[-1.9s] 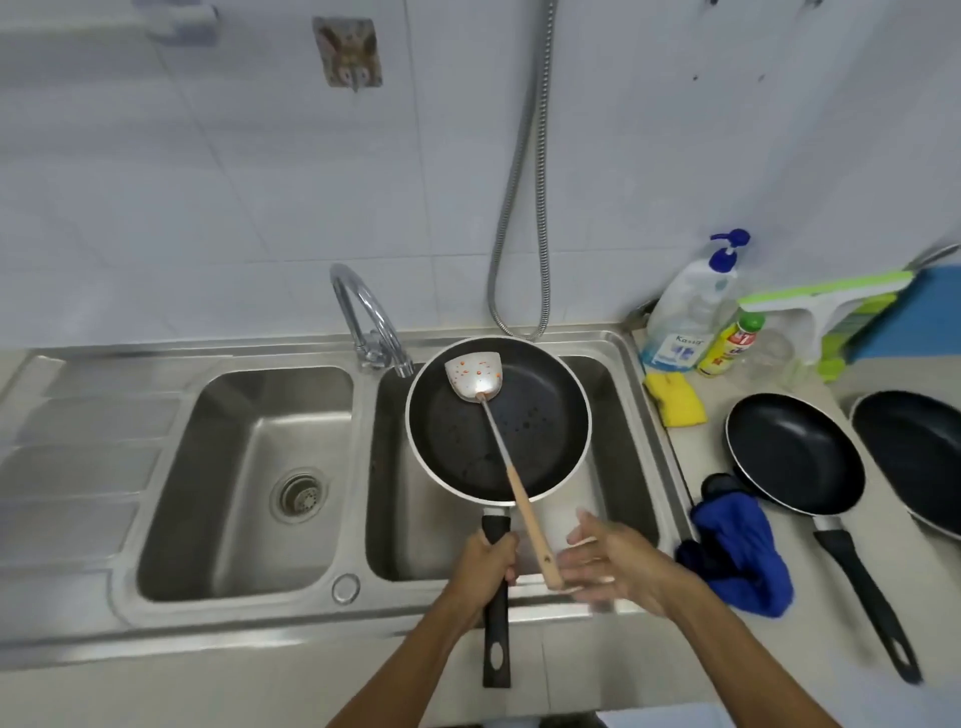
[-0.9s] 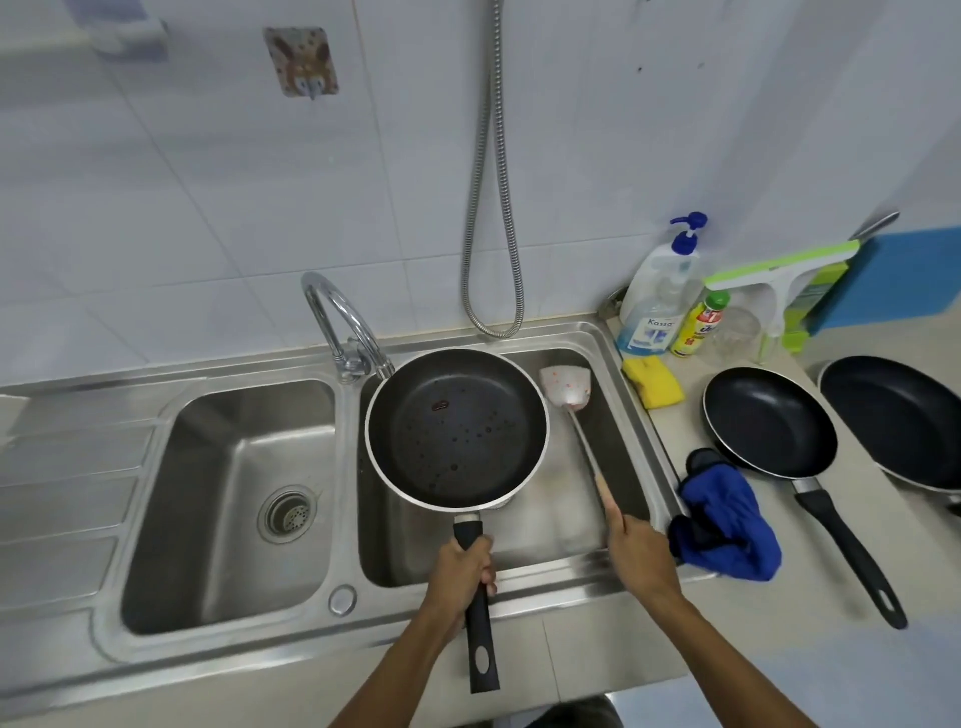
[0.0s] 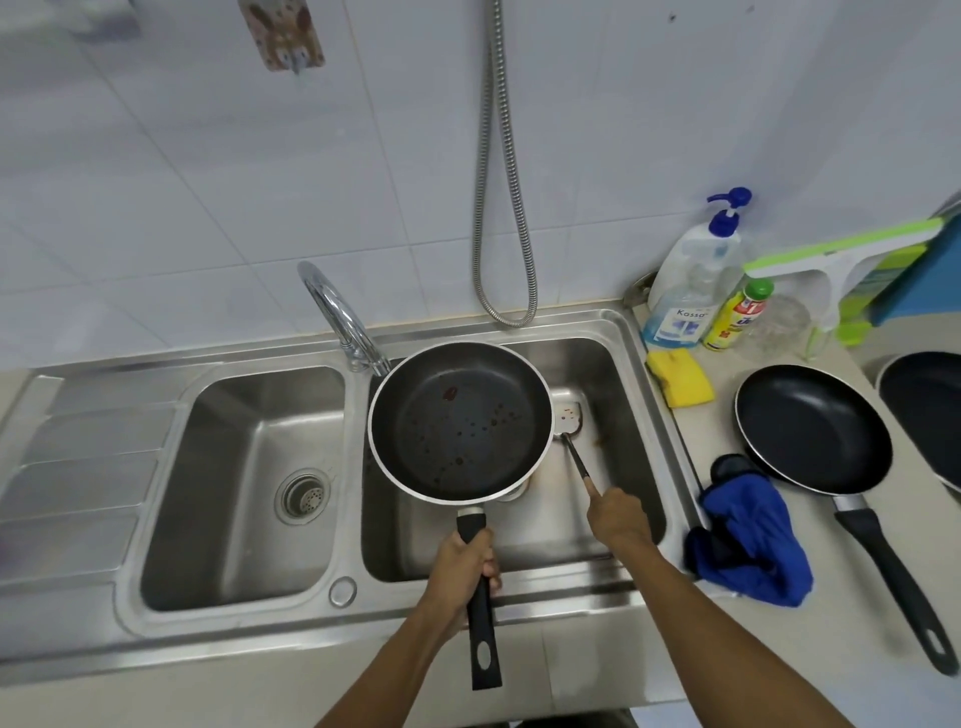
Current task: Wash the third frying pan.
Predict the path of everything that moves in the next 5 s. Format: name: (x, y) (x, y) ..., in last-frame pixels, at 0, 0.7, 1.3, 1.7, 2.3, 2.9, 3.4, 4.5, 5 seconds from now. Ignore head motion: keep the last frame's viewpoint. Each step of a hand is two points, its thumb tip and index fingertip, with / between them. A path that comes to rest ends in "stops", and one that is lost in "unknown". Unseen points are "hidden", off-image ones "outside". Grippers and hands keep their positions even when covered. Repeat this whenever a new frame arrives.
left hand: (493, 538)/(485, 548) (517, 500)/(518, 539) (361, 337)/(366, 324) (345, 349)/(354, 345) (337, 362)/(361, 351) (348, 358)/(349, 360) (353, 376)/(348, 375) (379, 392)/(370, 413) (519, 529)/(518, 574)
right hand: (595, 493)/(605, 514) (515, 537)/(483, 592) (523, 569)/(509, 608) (528, 567)/(506, 617) (516, 574)/(495, 625) (516, 561)/(496, 609) (505, 556)/(486, 602) (512, 563)/(492, 606) (510, 576)/(489, 578)

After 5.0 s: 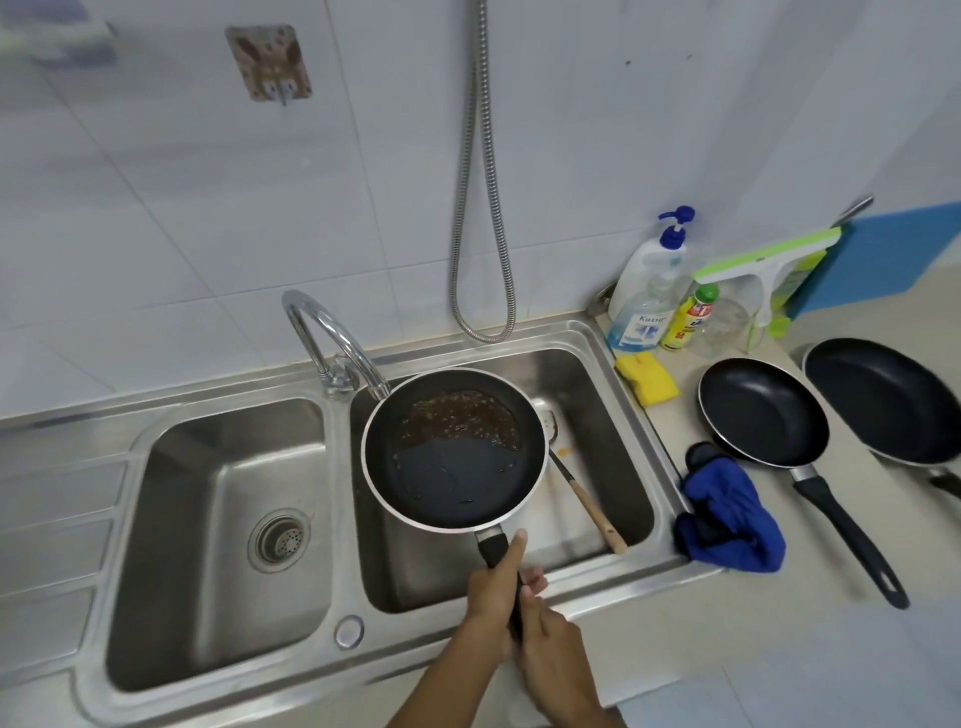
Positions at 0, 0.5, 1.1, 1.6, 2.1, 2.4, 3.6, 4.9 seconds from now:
black frying pan with purple exterior: (455, 450) (465, 447) (472, 451) (473, 444) (479, 455) (474, 448) (436, 446) (458, 453)
yellow and green sponge: (647, 378) (647, 378) (634, 368) (497, 414) (409, 447) (414, 422) (521, 442) (442, 515)
left hand: (529, 536)/(534, 581) (539, 546)/(538, 576) (535, 566)/(534, 589) (518, 573)/(508, 591) (508, 586)/(500, 603) (498, 578)/(491, 598) (478, 560)/(481, 583) (488, 562)/(484, 602)
right hand: (529, 583)/(504, 590) (568, 583)/(585, 613) (640, 386)/(648, 368) (522, 425)/(511, 404) (432, 446)/(417, 432) (431, 432)/(420, 417) (516, 443)/(527, 432) (458, 519)/(452, 521)

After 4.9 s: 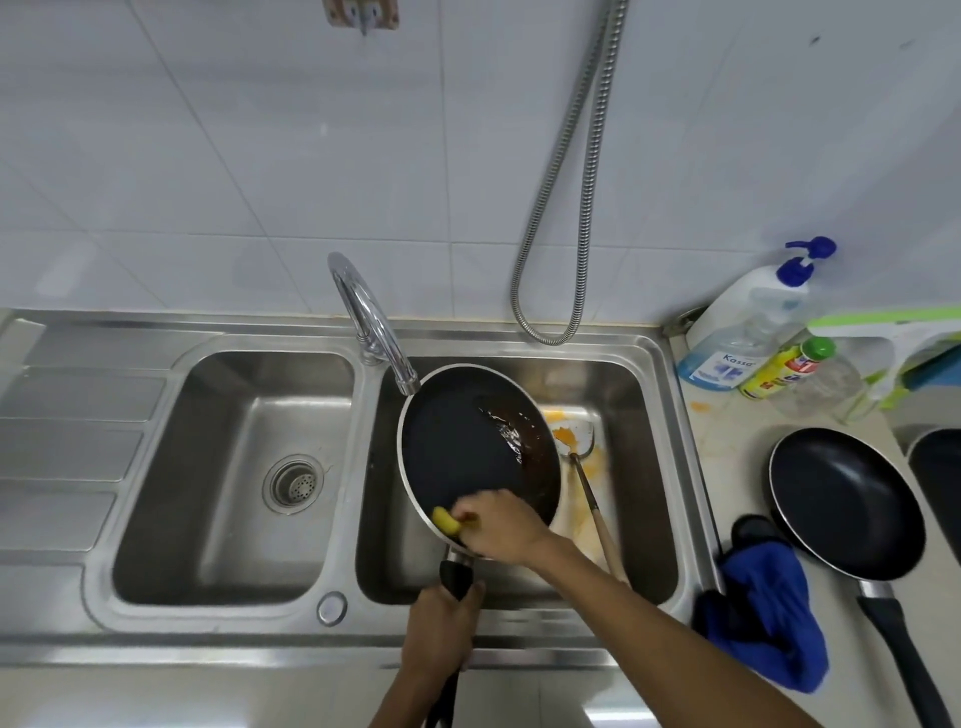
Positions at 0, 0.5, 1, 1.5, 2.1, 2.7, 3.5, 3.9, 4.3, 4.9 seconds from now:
black frying pan with purple exterior: (479, 461) (474, 452) (498, 462) (468, 451) (492, 449) (491, 437) (482, 448) (502, 456) (493, 470) (458, 457)
yellow and green sponge: (447, 521) (501, 409) (426, 479) (470, 496) (411, 479) (523, 390) (420, 483) (453, 384) (536, 391) (549, 464)
left hand: (483, 585)/(468, 629) (482, 583)/(460, 615) (504, 589)/(486, 624) (484, 574)/(469, 604) (495, 577)/(480, 602) (483, 565)/(463, 594) (486, 577)/(480, 596) (500, 586)/(487, 619) (487, 603)/(472, 632) (462, 586)/(447, 616)
right hand: (463, 530)/(457, 529) (523, 413)/(507, 394) (441, 490)/(429, 474) (489, 504)/(480, 487) (426, 497)/(420, 480) (542, 399)/(534, 377) (420, 485)/(428, 489) (465, 383)/(465, 370) (540, 403)/(544, 382) (548, 458)/(554, 449)

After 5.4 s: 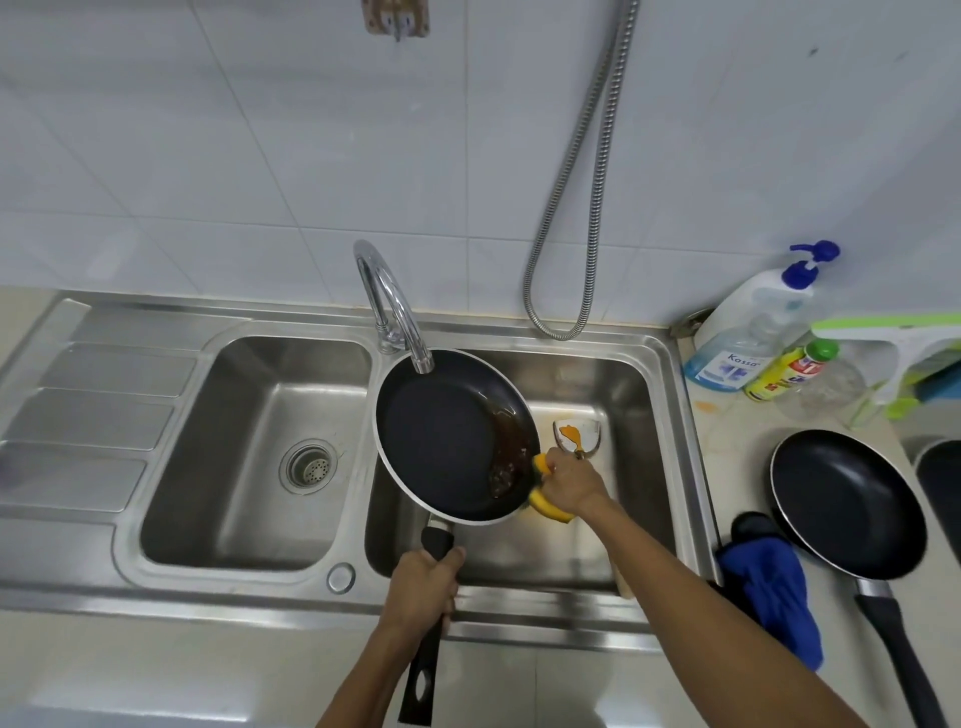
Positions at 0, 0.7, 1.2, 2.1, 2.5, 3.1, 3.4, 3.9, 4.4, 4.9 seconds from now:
black frying pan with purple exterior: (458, 437) (460, 423) (493, 445) (507, 462) (509, 445) (493, 440) (488, 445) (465, 449) (478, 455) (473, 456)
yellow and green sponge: (547, 492) (558, 487) (615, 466) (705, 421) (720, 441) stops
left hand: (460, 552)/(456, 584) (468, 537)/(473, 563) (488, 559)/(481, 579) (529, 567)/(515, 593) (520, 512)/(530, 567) (484, 525)/(494, 593) (369, 397)/(348, 409) (400, 354)/(403, 330) (388, 366)/(397, 339) (370, 344)/(387, 338)
right hand: (543, 477)/(548, 473) (554, 469)/(552, 476) (622, 452)/(613, 454) (705, 448)/(725, 430) (548, 521)/(531, 568) (476, 533)/(460, 569) (480, 555)/(476, 587) (466, 562)/(457, 598) (473, 563)/(465, 598) (466, 559)/(456, 593)

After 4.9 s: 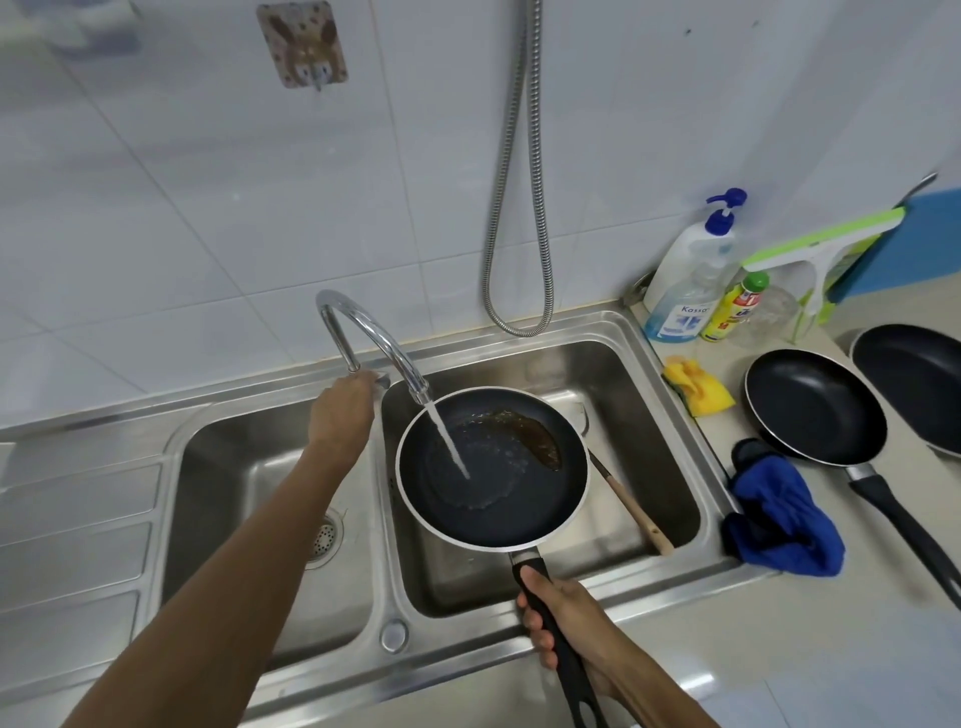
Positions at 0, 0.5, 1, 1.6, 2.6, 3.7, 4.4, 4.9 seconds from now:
black frying pan with purple exterior: (493, 468) (480, 455) (483, 467) (493, 459) (472, 458) (538, 465) (532, 454) (508, 454)
blue and black cloth: (782, 515) (782, 515) (782, 515) (782, 515) (782, 515) (780, 494) (553, 472) (480, 413)
left hand: (355, 392)/(368, 381) (362, 388)/(372, 380) (363, 381)/(371, 379) (357, 366)/(367, 360) (450, 510)/(480, 567) (608, 543)/(595, 569) (559, 586)/(565, 591) (524, 590)/(530, 593)
right hand: (519, 569)/(520, 606) (527, 561)/(530, 603) (529, 564)/(536, 602) (539, 547)/(547, 585) (530, 532)/(532, 567) (735, 532)/(755, 475) (539, 477)/(529, 452) (471, 430)/(456, 411)

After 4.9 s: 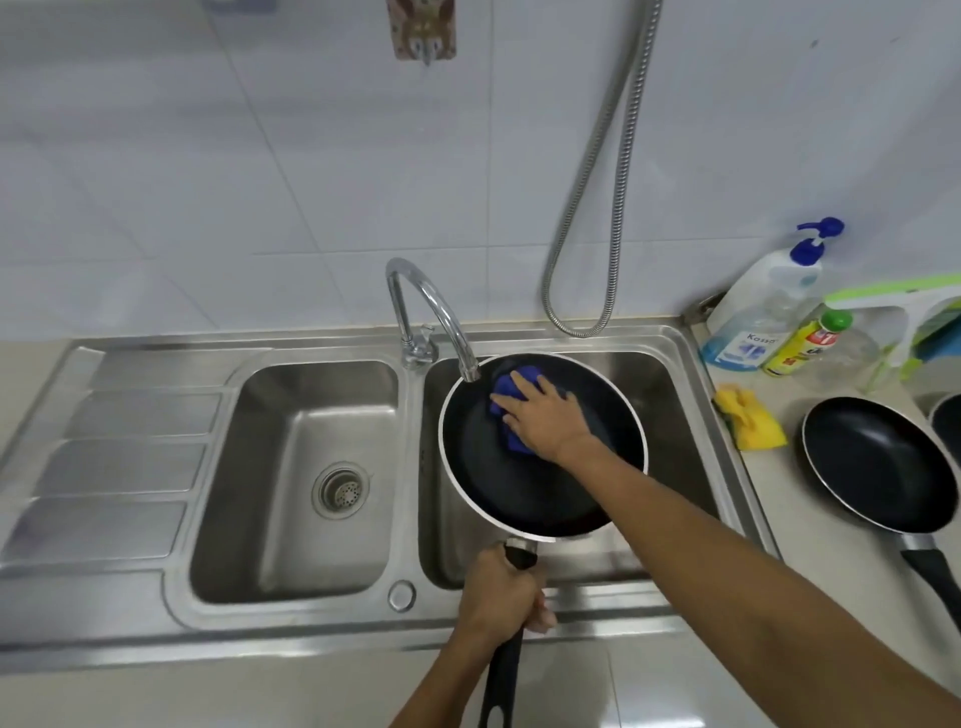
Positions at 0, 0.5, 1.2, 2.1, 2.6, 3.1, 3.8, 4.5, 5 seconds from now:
black frying pan with purple exterior: (542, 446) (575, 429) (559, 428) (580, 438) (596, 443) (578, 424) (565, 410) (544, 403) (581, 447)
blue and black cloth: (520, 402) (535, 440) (572, 431) (528, 413) (561, 459) (501, 425) (610, 371) (512, 481) (598, 364)
left hand: (535, 580)/(540, 583) (562, 564)/(559, 566) (551, 556)/(542, 555) (569, 567)/(564, 557) (577, 569)/(573, 555) (561, 550)/(561, 534) (551, 537)/(547, 523) (530, 529)/(531, 535) (559, 574)/(553, 563)
right hand: (508, 417)/(497, 397) (518, 485)/(499, 464) (541, 474)/(538, 432) (513, 430)/(501, 406) (555, 498)/(534, 473) (478, 432)/(470, 409) (593, 384)/(588, 368) (492, 458)/(497, 458) (587, 377)/(589, 367)

